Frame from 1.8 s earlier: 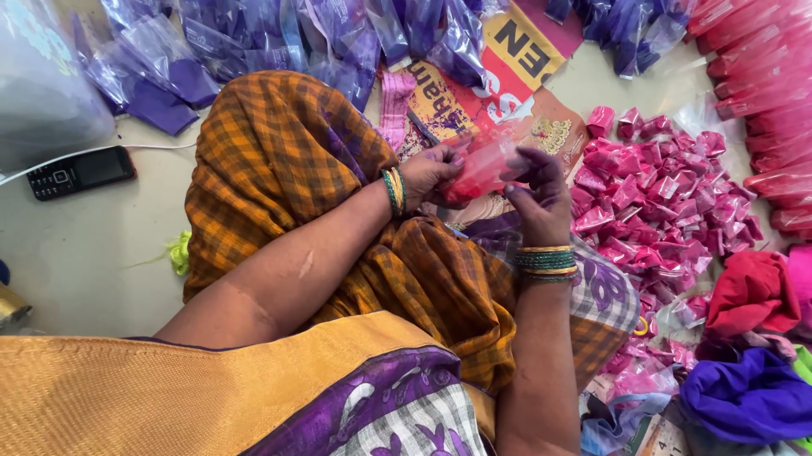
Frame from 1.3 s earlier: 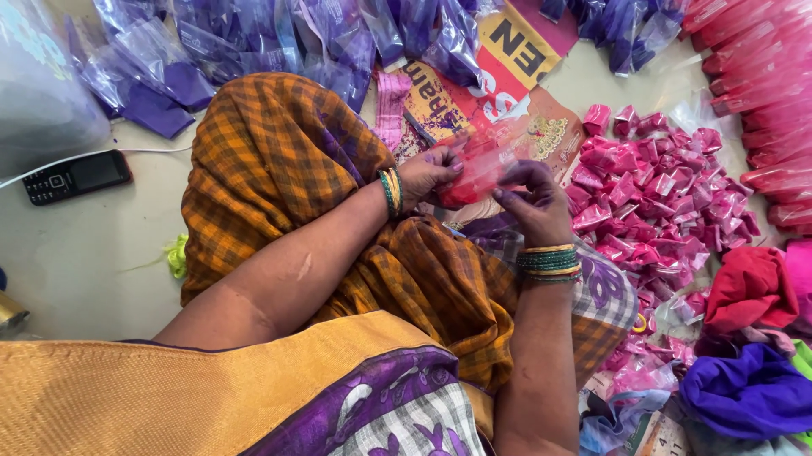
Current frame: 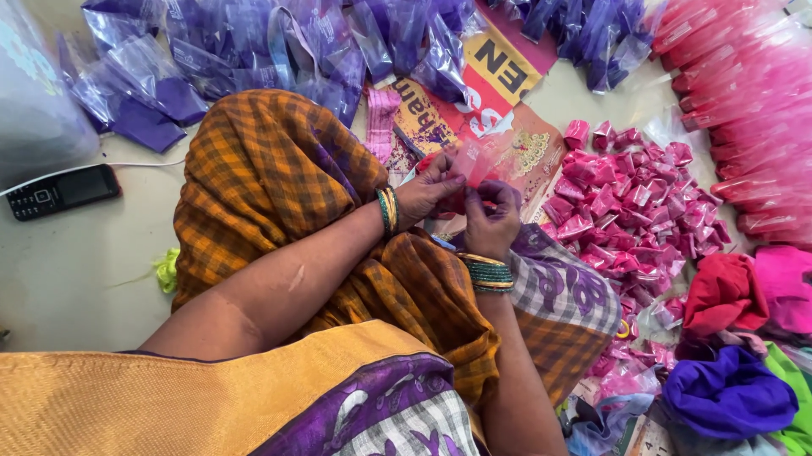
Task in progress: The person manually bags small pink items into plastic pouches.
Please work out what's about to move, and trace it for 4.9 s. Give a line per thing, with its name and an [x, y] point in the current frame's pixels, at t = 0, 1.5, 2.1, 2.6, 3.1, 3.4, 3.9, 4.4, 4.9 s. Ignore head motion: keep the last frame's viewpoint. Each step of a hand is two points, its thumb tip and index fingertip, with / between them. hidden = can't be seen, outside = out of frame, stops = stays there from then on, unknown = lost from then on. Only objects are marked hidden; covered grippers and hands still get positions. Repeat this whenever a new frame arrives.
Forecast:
clear plastic pouch with pink-red contents: [464, 175] [457, 187] [453, 200] [448, 201] [449, 197] [448, 200] stops
left hand: [461, 176]/[464, 169] [455, 178]/[456, 173] [458, 187]/[461, 185] [458, 185]/[460, 187] [458, 180]/[454, 183] [460, 182]/[457, 185] stops
right hand: [470, 189]/[479, 188] [478, 194]/[476, 187] [463, 216]/[476, 189] [467, 213]/[473, 207] [484, 205]/[479, 183] [473, 204]/[473, 187] [472, 212]/[479, 199] [463, 224]/[469, 212] [467, 211]/[473, 202]

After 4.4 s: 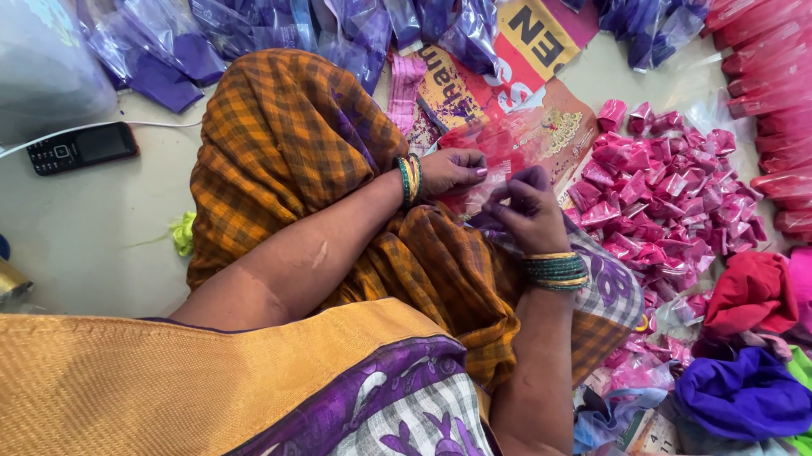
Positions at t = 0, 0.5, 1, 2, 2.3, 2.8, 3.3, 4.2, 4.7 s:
clear plastic pouch with pink-red contents: [477, 187] [478, 184] [483, 182] [480, 166] [484, 167] stops
left hand: [486, 173]/[484, 178] [488, 166]/[481, 173] [489, 182]/[498, 173] [486, 160]/[499, 138] [487, 159]/[500, 129] [492, 154]/[492, 139] [501, 158]/[500, 125] [502, 158]/[477, 136] [496, 175]/[497, 142]
right hand: [487, 208]/[495, 196] [492, 195]/[499, 185] [504, 178]/[515, 176] [490, 176]/[502, 173] [496, 175]/[505, 169] [497, 173]/[508, 167] [503, 174]/[511, 167] [502, 179]/[508, 170] [498, 176]/[500, 169]

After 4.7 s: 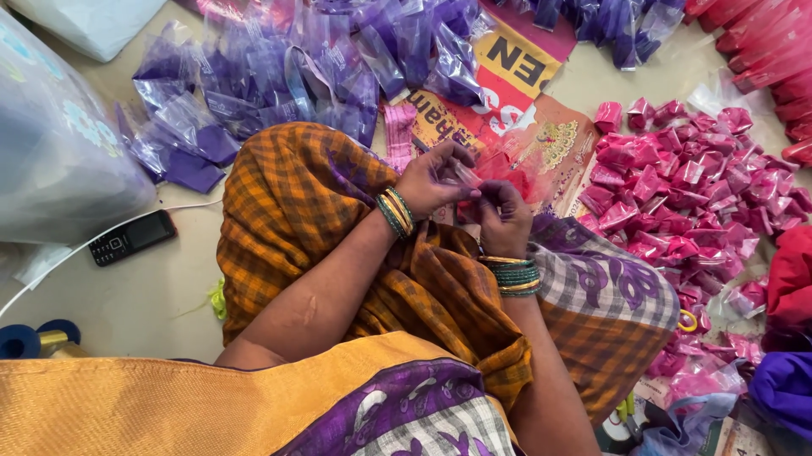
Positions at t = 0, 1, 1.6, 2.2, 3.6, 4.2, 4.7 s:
left hand: [476, 194]/[470, 164] [466, 193]/[476, 156] [468, 162]/[454, 118] [457, 172]/[454, 169] [466, 187]/[467, 162] [465, 183]/[468, 172] [465, 181]/[467, 173]

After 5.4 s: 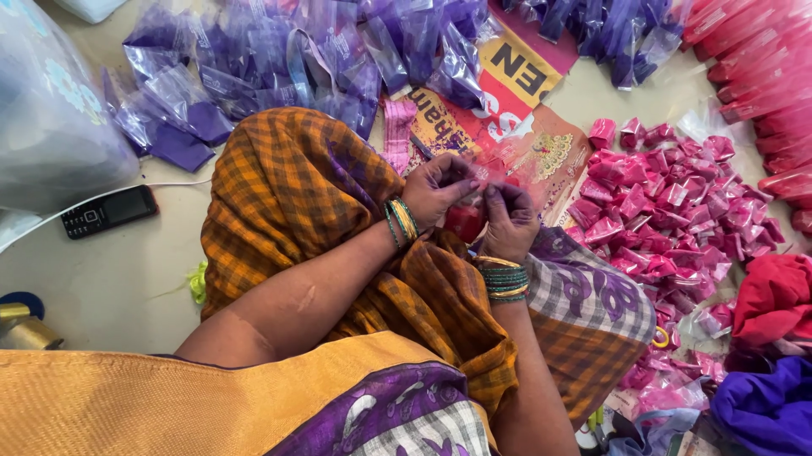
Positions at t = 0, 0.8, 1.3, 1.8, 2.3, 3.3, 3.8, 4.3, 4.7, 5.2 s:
clear plastic pouch with pink-red contents: [468, 208] [467, 210] [464, 210] [466, 209] [463, 200] [466, 204] [474, 205] [463, 166] [445, 167] [440, 204]
left hand: [472, 183]/[470, 172] [473, 185]/[472, 178] [472, 187]/[477, 179] [462, 182]/[468, 185] [470, 180]/[467, 160] [468, 196]/[470, 182] [477, 216]/[492, 201] [362, 117]/[371, 119] [368, 123]/[361, 129] [399, 129]/[418, 131]
right hand: [493, 189]/[497, 186] [494, 193]/[502, 186] [487, 196]/[495, 180] [497, 198]/[497, 192] [482, 190]/[487, 183] [489, 201]/[486, 190] [497, 200]/[498, 197] [477, 191]/[475, 180] [459, 198]/[457, 189] [447, 205]/[448, 202]

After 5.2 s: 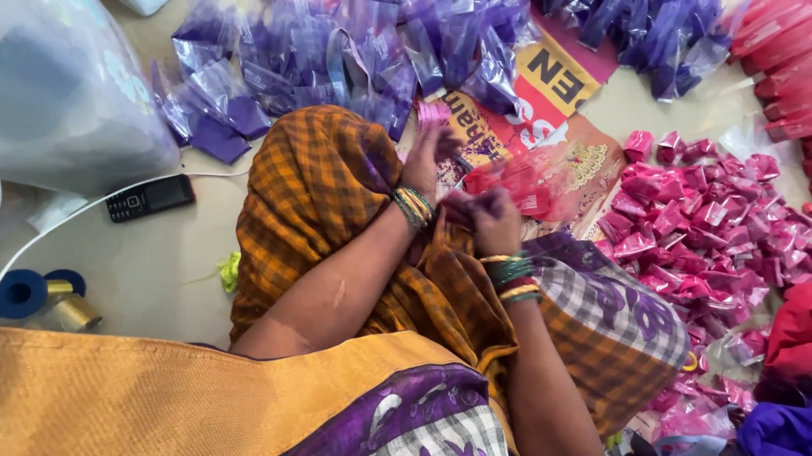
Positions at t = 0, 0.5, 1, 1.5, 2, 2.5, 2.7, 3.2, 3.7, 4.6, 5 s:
clear plastic pouch with pink-red contents: [467, 203] [502, 204] [495, 203] [492, 204] [483, 205] [486, 200] [483, 201] [496, 193] [505, 193] [507, 194] [497, 174]
left hand: [431, 125]/[449, 127] [503, 204]/[509, 196] [505, 192]/[510, 194] [503, 196]/[500, 196] [485, 186]/[493, 188] [497, 170]/[509, 171] [490, 177]/[496, 184] [489, 170]/[501, 177] [503, 173]/[513, 168] [503, 179]/[491, 178] [487, 159]/[479, 158]
right hand: [474, 205]/[476, 201] [526, 190]/[532, 193] [520, 189]/[525, 190] [507, 193]/[509, 192] [504, 200]/[504, 191] [504, 198]/[502, 186] [500, 200]/[499, 186] [534, 191]/[553, 161] [515, 189]/[523, 187] [538, 189]/[539, 177] [507, 198]/[521, 187]

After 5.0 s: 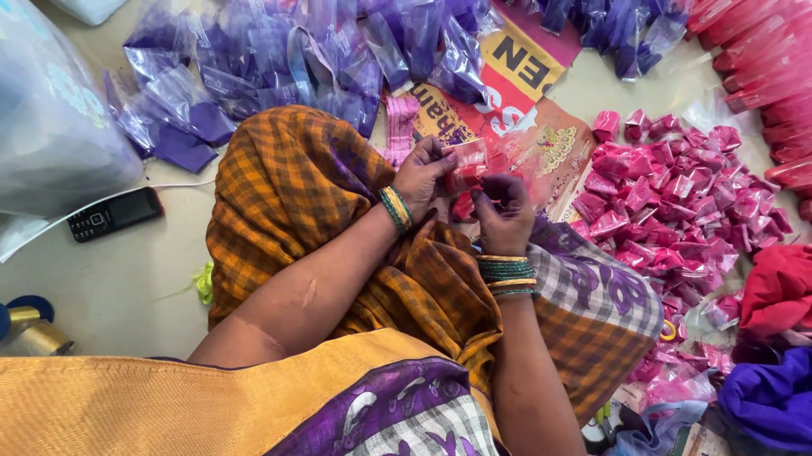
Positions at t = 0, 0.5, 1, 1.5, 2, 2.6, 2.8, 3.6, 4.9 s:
clear plastic pouch with pink-red contents: [464, 168] [471, 171] [478, 183] [459, 178] [462, 182] [455, 180] [451, 177] [452, 185] [460, 199]
left hand: [454, 154]/[445, 154] [461, 160]/[458, 156] [469, 174]/[475, 168] [454, 166]/[453, 160] [462, 171]/[457, 167] [454, 161]/[450, 157] [452, 161]/[445, 157] [444, 170]/[448, 157] [460, 190]/[458, 185]
right hand: [475, 192]/[488, 180] [469, 197]/[473, 184] [464, 187]/[468, 172] [472, 167]/[470, 158] [468, 175]/[472, 166] [461, 176]/[466, 170] [463, 178]/[465, 173] [471, 186]/[472, 179] [467, 199]/[468, 192]

